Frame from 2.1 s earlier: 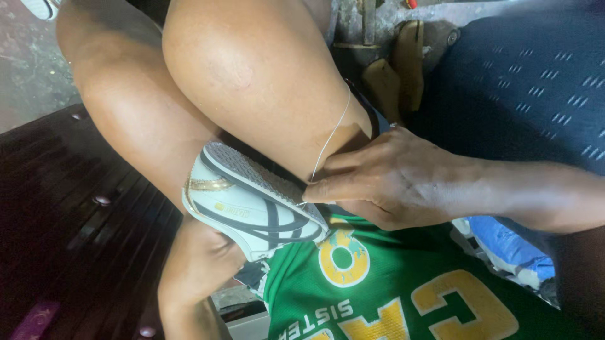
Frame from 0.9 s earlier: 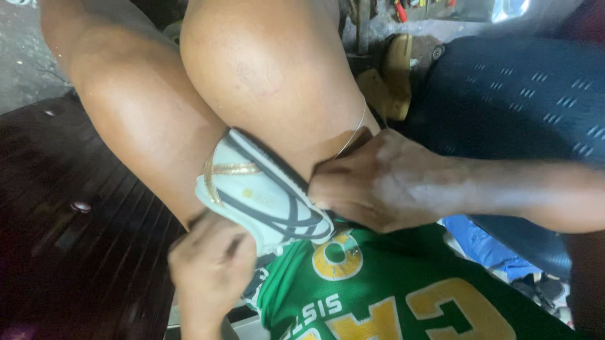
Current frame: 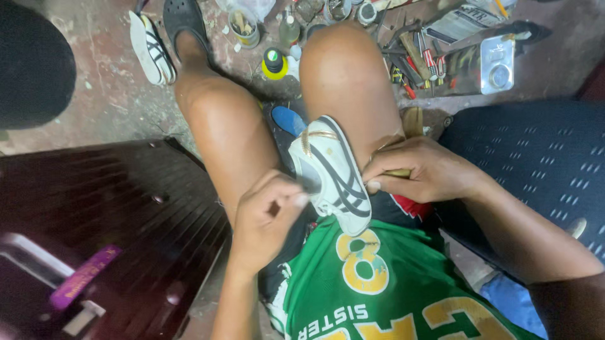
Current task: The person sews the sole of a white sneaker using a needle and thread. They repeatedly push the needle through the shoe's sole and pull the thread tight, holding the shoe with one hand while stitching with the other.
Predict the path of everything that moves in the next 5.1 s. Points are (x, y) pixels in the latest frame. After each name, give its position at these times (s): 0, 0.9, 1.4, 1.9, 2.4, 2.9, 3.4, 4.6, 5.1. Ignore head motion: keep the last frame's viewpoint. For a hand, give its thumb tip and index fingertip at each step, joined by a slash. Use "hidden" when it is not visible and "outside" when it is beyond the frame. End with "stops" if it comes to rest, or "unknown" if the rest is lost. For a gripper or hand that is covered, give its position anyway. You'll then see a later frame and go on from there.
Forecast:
white sneaker with black stripes: (331, 175) (303, 205) (299, 200) (293, 193) (294, 179) (298, 179) (300, 173) (299, 182) (299, 183)
stitching awl needle: (395, 173) hidden hidden hidden (364, 185) (352, 176) (356, 176) (362, 123) (363, 160)
white sewing thread: (386, 144) (356, 157) (360, 151) (337, 189) (365, 176) (363, 178) (358, 171) (349, 166) (345, 166)
left hand: (298, 204)/(298, 205) (297, 226)/(307, 226) (290, 222)/(295, 221) (295, 209)/(288, 198) (353, 194)/(341, 183) (343, 188)/(335, 182) (350, 178)/(346, 171) (358, 220)/(314, 161) (353, 214)/(307, 156)
right hand: (374, 187)/(367, 185) (356, 214)/(344, 203) (348, 211)/(355, 195) (349, 185)/(378, 168) (369, 191)/(399, 175) (364, 177)/(400, 165) (365, 183)/(395, 169) (378, 131)/(384, 128) (379, 185)/(361, 162)

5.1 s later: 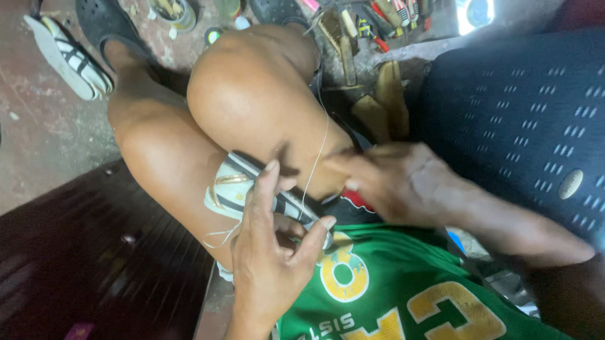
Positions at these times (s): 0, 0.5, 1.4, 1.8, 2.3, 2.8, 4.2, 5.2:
white sneaker with black stripes: (260, 196) (270, 200) (244, 219) (262, 219) (264, 217) (257, 216) (258, 201) (254, 230)
stitching awl needle: (335, 157) (338, 197) (324, 210) (338, 212) (344, 203) (308, 205) (290, 173) (286, 226)
white sewing thread: (317, 161) (328, 149) (339, 158) (335, 163) (331, 163) (335, 151) (321, 151) (321, 151)
left hand: (327, 224)/(266, 163) (259, 225)/(252, 217) (171, 229)/(169, 242) (267, 243)/(265, 231) (275, 234)/(273, 226) (257, 230)/(254, 230) (286, 230)/(272, 212) (254, 262)/(237, 222)
right hand: (355, 181)/(334, 155) (335, 223)/(310, 187) (303, 242)/(284, 208) (318, 246)/(302, 213) (344, 233)/(314, 178) (318, 219)/(315, 202) (302, 183)/(313, 200) (314, 249)/(284, 235)

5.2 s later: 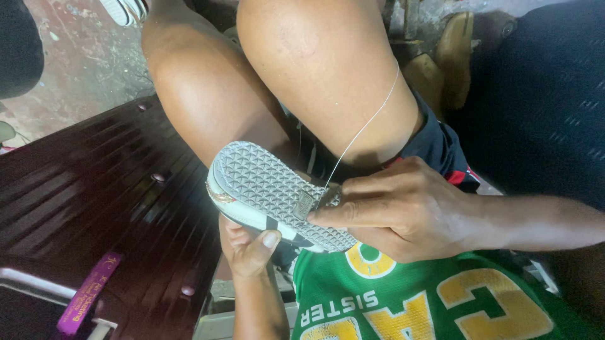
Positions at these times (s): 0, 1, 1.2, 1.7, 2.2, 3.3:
white sneaker with black stripes: (274, 200) (288, 162) (286, 157) (297, 165) (312, 174) (292, 171)
stitching awl needle: (317, 203) (337, 164) hidden hidden hidden hidden
white sewing thread: (354, 140) (354, 140) (354, 140) (239, 200) (209, 201) (369, 109)
left hand: (272, 235)/(256, 190) (328, 197)/(304, 178) (326, 195)/(300, 179) (208, 203)/(217, 211) (301, 203)/(293, 198) (285, 197)/(291, 203)
right hand: (345, 232)/(314, 213) (352, 192)/(333, 174) (336, 189)/(336, 172) (350, 170)/(344, 168) (361, 174)/(354, 171) (353, 178)/(338, 169)

